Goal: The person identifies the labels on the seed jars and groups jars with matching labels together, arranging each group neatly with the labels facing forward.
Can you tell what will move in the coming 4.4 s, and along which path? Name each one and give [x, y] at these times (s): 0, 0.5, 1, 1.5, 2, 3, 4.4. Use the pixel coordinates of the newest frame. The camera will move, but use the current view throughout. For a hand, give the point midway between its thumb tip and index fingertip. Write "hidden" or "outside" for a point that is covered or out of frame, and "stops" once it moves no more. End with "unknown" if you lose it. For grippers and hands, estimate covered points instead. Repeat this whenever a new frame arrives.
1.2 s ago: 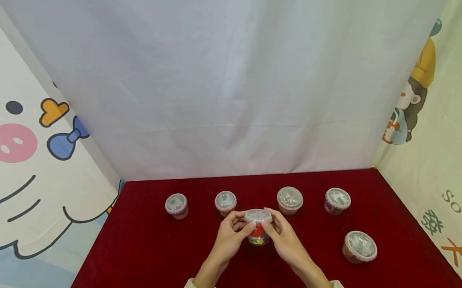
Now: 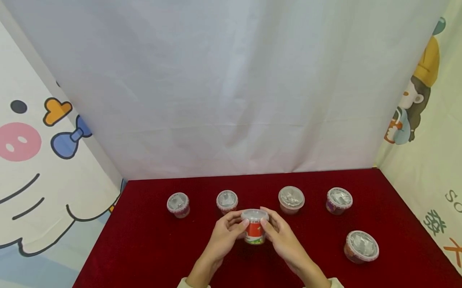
small seed jar with red label: [254, 226] [253, 225] [250, 228] [247, 230] [242, 233] [232, 243] [252, 218]
left hand: [245, 211] [243, 211] [242, 213] [238, 214] [233, 218] [225, 230] [244, 212]
right hand: [256, 209] [254, 209] [252, 210] [248, 212] [242, 215] [233, 228] [253, 210]

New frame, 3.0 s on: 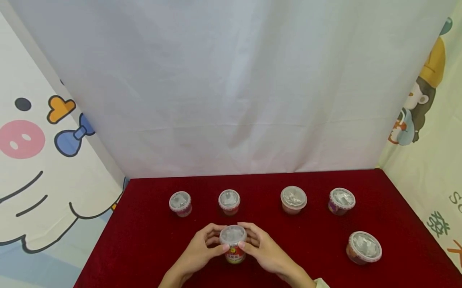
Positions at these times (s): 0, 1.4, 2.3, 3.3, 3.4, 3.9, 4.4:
small seed jar with red label: [234, 242] [254, 218] [257, 210] [257, 205] [258, 205] [257, 203] [256, 201]
left hand: [227, 230] [246, 212] [248, 204] [248, 201] stops
right hand: [235, 227] [255, 210] [259, 202] [259, 199] stops

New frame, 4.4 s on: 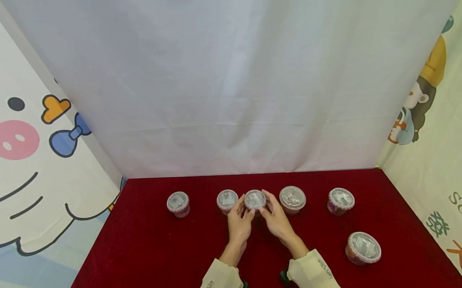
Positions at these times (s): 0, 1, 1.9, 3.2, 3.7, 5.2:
right hand: [256, 196] [264, 194] [289, 194] [295, 197] stops

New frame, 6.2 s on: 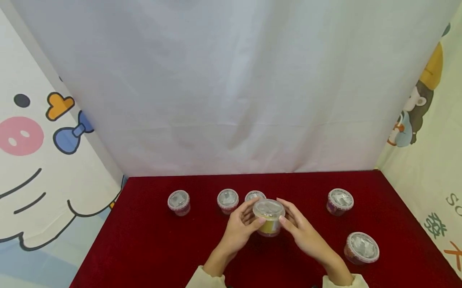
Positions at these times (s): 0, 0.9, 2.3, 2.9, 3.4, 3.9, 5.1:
wide seed jar with yellow label: [269, 217] [260, 223] [257, 228] [257, 230] [257, 229] [255, 228] [248, 228]
left hand: [258, 203] [252, 209] [247, 212] [248, 214] [245, 212] [245, 213] [238, 214]
right hand: [272, 203] [263, 210] [258, 211] [258, 211] [257, 211] [256, 212] [250, 212]

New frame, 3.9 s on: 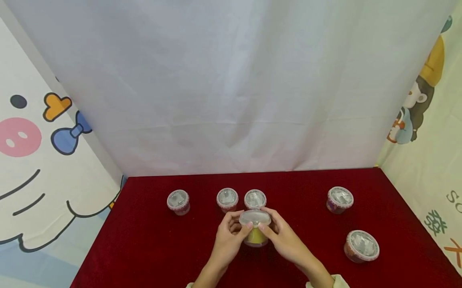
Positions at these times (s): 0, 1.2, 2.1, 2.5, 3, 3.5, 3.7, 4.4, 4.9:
wide seed jar with yellow label: [255, 227] [248, 228] [224, 239] [200, 243] [180, 249] [171, 252] [168, 253] [163, 257] [163, 258]
left hand: [245, 212] [238, 213] [216, 225] [193, 231] [173, 239] [165, 242] [163, 243] [158, 248] [159, 250]
right hand: [255, 211] [250, 211] [225, 222] [203, 229] [183, 238] [174, 242] [172, 244] [165, 251] [165, 253]

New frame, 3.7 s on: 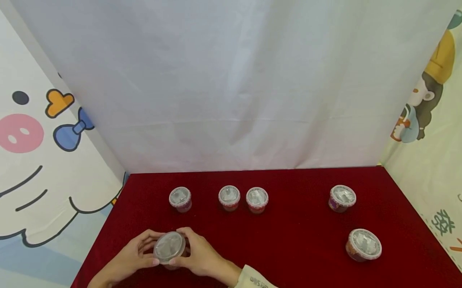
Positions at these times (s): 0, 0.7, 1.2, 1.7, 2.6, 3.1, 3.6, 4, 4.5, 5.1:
left hand: [164, 239] [160, 245] [160, 246] [166, 235] [223, 231] [254, 232] [277, 234] [289, 233] [307, 235] [326, 236]
right hand: [173, 241] [167, 248] [167, 250] [180, 242] [235, 217] [264, 214] [288, 213] [304, 211] [327, 212] [353, 216]

